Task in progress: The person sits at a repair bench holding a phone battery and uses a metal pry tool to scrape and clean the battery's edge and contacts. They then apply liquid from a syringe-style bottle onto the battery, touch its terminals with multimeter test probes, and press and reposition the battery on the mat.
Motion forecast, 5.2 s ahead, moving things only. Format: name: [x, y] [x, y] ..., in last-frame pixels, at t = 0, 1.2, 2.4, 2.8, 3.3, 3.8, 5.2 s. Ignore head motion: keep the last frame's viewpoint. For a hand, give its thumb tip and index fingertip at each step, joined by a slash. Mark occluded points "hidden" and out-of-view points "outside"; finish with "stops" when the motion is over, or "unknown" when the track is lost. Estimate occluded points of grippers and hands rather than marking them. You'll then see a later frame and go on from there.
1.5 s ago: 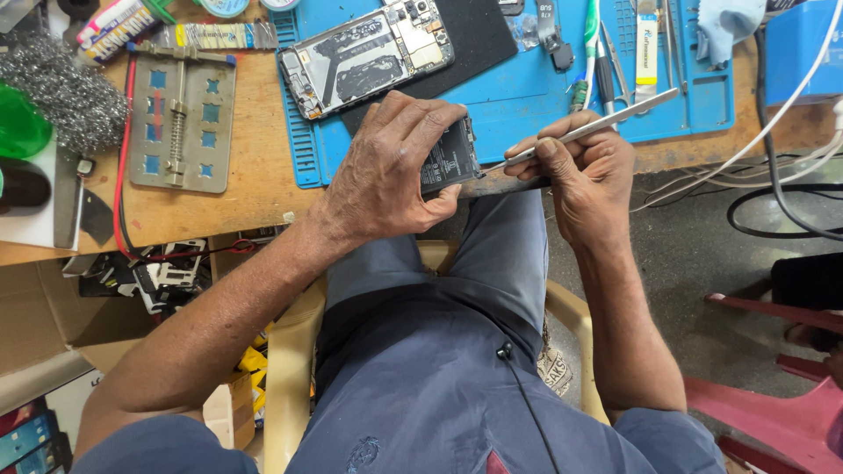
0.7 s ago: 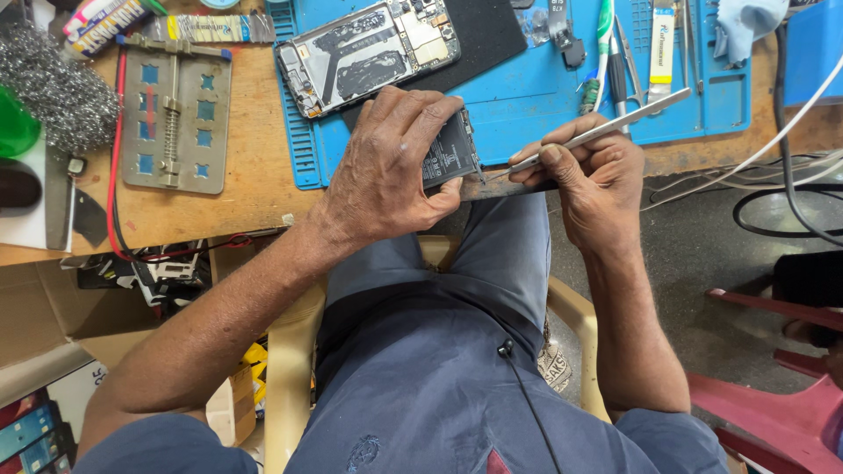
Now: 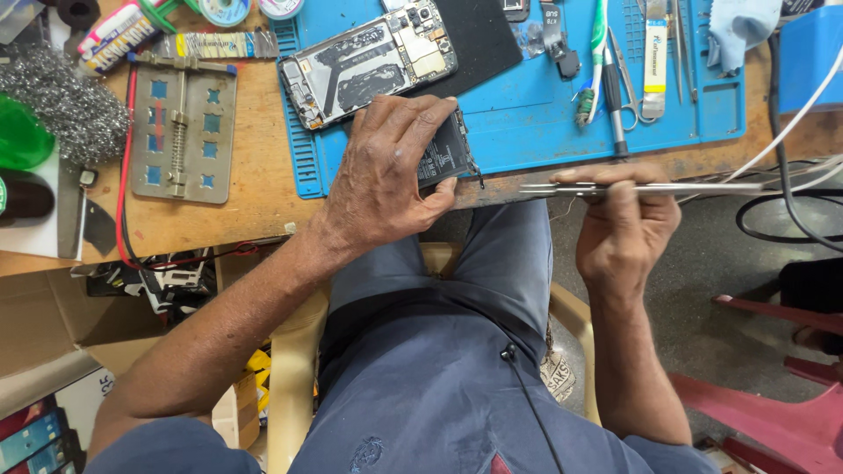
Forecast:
black phone battery: [440, 150] [447, 164] [448, 171] [448, 175] [448, 177] [450, 171] [441, 118]
metal tweezers (pry tool): [639, 188] [513, 133] [520, 122] [511, 124] [510, 127] [516, 127] [570, 83]
left hand: [449, 183]/[449, 100] [452, 200]/[461, 115] [452, 207]/[466, 123] [450, 209]/[468, 131] [450, 213]/[471, 135] [452, 210]/[466, 125] [455, 132]/[446, 61]
right hand: [621, 179]/[602, 183] [492, 158]/[486, 172] [494, 157]/[485, 151] [484, 158]/[485, 161] [484, 160]/[485, 163] [500, 156]/[495, 146] [572, 77]/[575, 38]

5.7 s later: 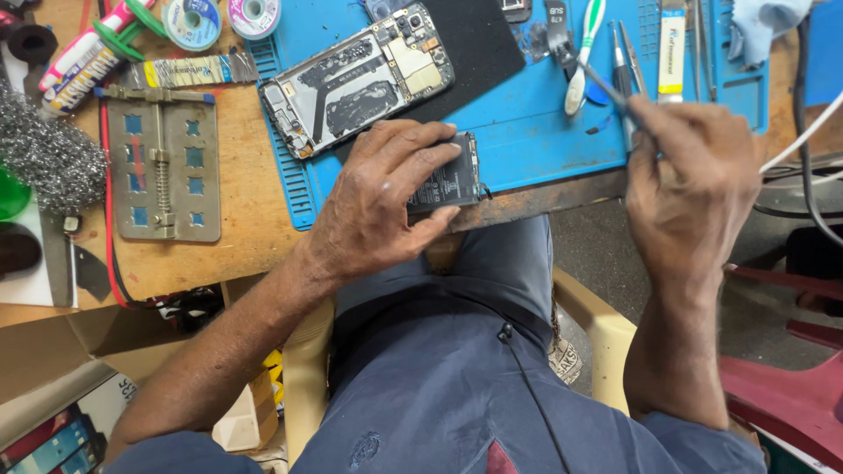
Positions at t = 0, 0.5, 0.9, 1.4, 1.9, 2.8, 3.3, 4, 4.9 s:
black phone battery: [435, 172] [442, 202] [442, 202] [442, 202] [442, 202] [442, 202] [442, 202] [433, 181] [428, 169]
metal tweezers (pry tool): [626, 105] [639, 57] stops
flux syringe with green plunger: [83, 80] [83, 80] [83, 80] [83, 80] [83, 80] [335, 191] [451, 241] [591, 127] [586, 114]
left hand: [448, 215]/[452, 149] [427, 257]/[415, 187] [382, 280]/[339, 235] [416, 301]/[388, 262] [167, 339]/[132, 335] [82, 122]/[87, 114] [426, 374]/[427, 343] [434, 236]/[429, 168] [429, 218]/[426, 153]
right hand: [650, 146]/[643, 114] [715, 162]/[731, 144] outside unknown

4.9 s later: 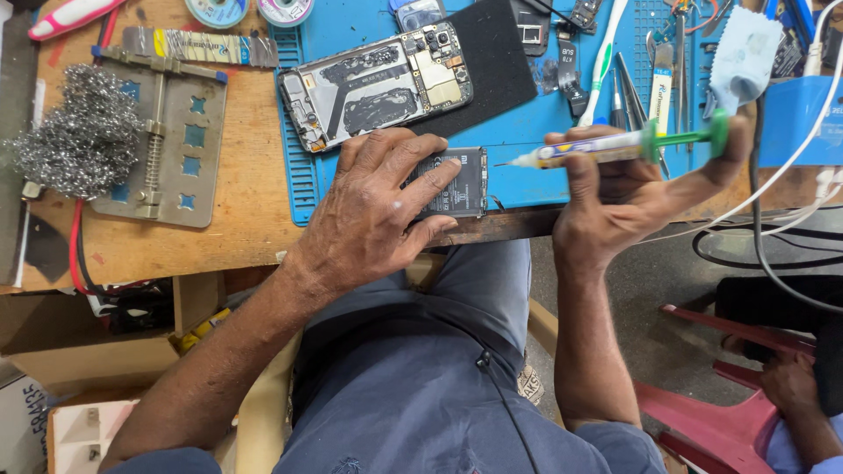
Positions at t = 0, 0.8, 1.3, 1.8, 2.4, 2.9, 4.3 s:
black phone battery: [441, 182] [431, 197] stops
flux syringe with green plunger: [595, 149] [615, 140] [609, 141] stops
left hand: [449, 228]/[456, 164] [448, 238]/[448, 169] [447, 239]/[446, 172] [447, 239]/[446, 170] [450, 240]/[447, 171] [448, 238]/[448, 169] [443, 238]/[440, 167]
right hand: [577, 148]/[731, 145] [605, 138]/[749, 139] [594, 152]/[734, 150] [593, 149]/[738, 140] [593, 150]/[737, 139] [594, 150]/[737, 138] [592, 145]/[730, 143]

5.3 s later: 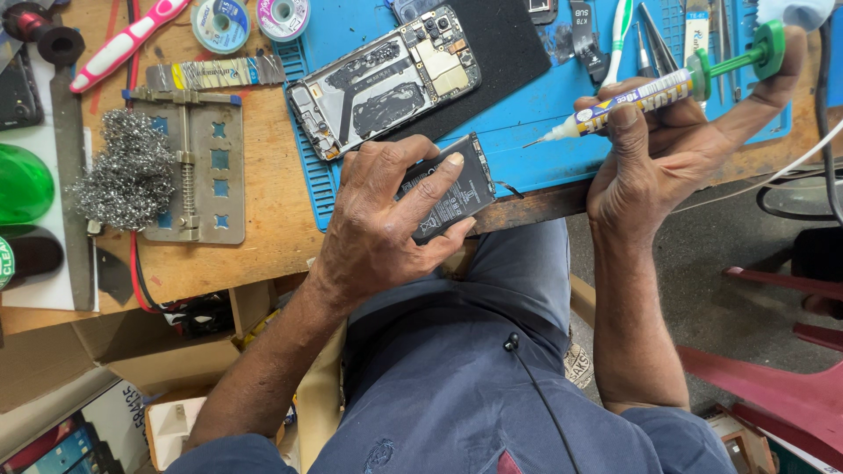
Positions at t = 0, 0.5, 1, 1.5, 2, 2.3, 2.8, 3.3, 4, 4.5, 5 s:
black phone battery: [445, 188] [445, 188] [444, 187] [443, 187] [439, 188] [439, 191] [460, 220] [468, 227] [453, 198] stops
flux syringe with green plunger: [634, 101] [633, 102] [631, 102] [627, 104] [620, 107] [620, 109] [633, 137] [627, 130] [608, 100] stops
left hand: [464, 228]/[456, 164] [464, 230]/[456, 164] [460, 227]/[451, 161] [461, 227]/[450, 159] [456, 228]/[444, 162] [458, 228]/[447, 163] [485, 246]/[455, 188] [462, 287]/[459, 205] [451, 263]/[442, 182] stops
right hand: [616, 127]/[776, 92] [614, 121]/[778, 88] [613, 131]/[767, 93] [611, 130]/[765, 92] [600, 129]/[750, 90] [600, 125]/[750, 89] [610, 140]/[777, 101] [611, 132]/[749, 100] [593, 104]/[738, 73] [593, 98]/[743, 71] [589, 105]/[737, 75]

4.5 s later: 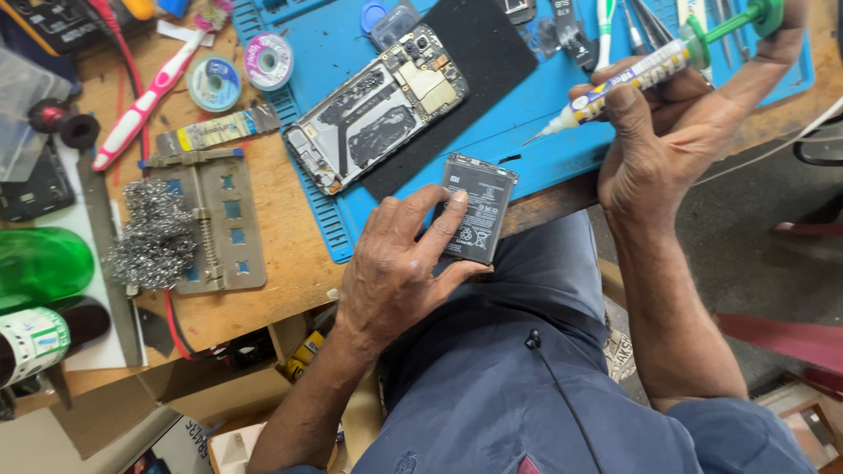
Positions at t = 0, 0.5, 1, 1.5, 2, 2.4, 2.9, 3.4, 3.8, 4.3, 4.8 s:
black phone battery: [472, 209] [470, 206] [468, 205] [469, 204] [470, 207] [469, 206] [468, 204] [492, 231] [453, 343] [558, 250] [581, 184]
flux syringe with green plunger: [631, 80] [627, 78] [625, 80] [627, 78] [632, 81] [627, 80] [624, 79] [664, 89] [323, 151] [301, 187] [301, 187]
left hand: [480, 276]/[461, 195] [477, 273]/[460, 195] [473, 269]/[466, 197] [473, 271]/[466, 199] [474, 272]/[467, 200] [473, 271]/[466, 199] [473, 268]/[466, 197] [510, 284]/[500, 229] [454, 405]/[460, 351] [518, 289]/[612, 250] [583, 339]/[702, 349]
right hand: [614, 82]/[787, 21] [609, 89]/[780, 28] [608, 85]/[776, 28] [611, 95]/[788, 32] [617, 113]/[780, 51] [611, 96]/[781, 38] [606, 88]/[777, 24] [663, 105]/[816, 38] [348, 209]/[308, 94] [789, 225]/outside [751, 279]/[747, 259]

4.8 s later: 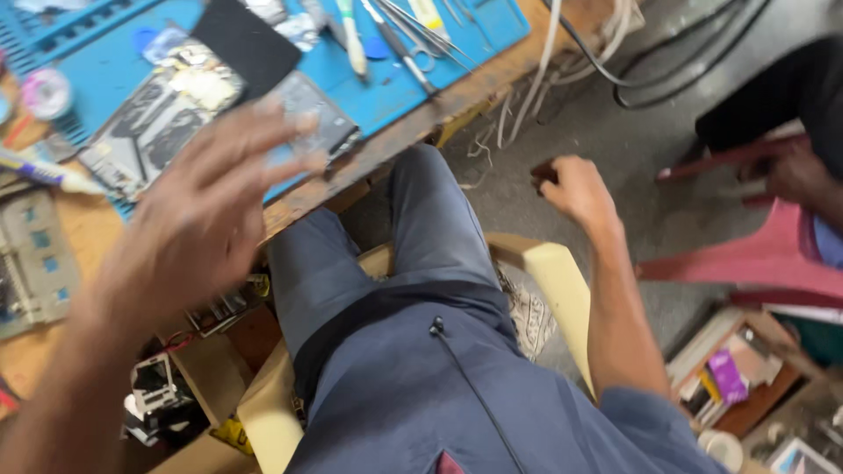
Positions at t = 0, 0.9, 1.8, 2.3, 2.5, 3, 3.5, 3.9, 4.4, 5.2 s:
black phone battery: [311, 118] [311, 118] [311, 118] [311, 118] [311, 118] [311, 118] [293, 101] [297, 96] [296, 89] [303, 92]
red multimeter probe: hidden hidden hidden [81, 374] [87, 301] [200, 186] [180, 150] [209, 159] [251, 163] [280, 157]
black-lead multimeter probe: hidden hidden hidden [397, 299] [447, 171] [387, 145] [358, 138] [372, 170] [370, 169] [378, 174]
left hand: [257, 199]/[315, 165] [65, 388]/[43, 406] [325, 324]/[327, 292] [134, 307]/[124, 274] [143, 231]/[127, 218] [252, 164]/[244, 158] [231, 137]/[234, 128] [256, 142]/[259, 132] [290, 147]/[280, 126] [314, 140]/[302, 128]
right hand: [542, 184]/[537, 170] [292, 303]/[275, 294] [201, 409]/[186, 398] [366, 261]/[372, 253] [407, 151]/[426, 134] [370, 130]/[330, 100] [334, 143]/[318, 111] [352, 161]/[328, 125] [348, 160]/[325, 120] [355, 163]/[335, 125]

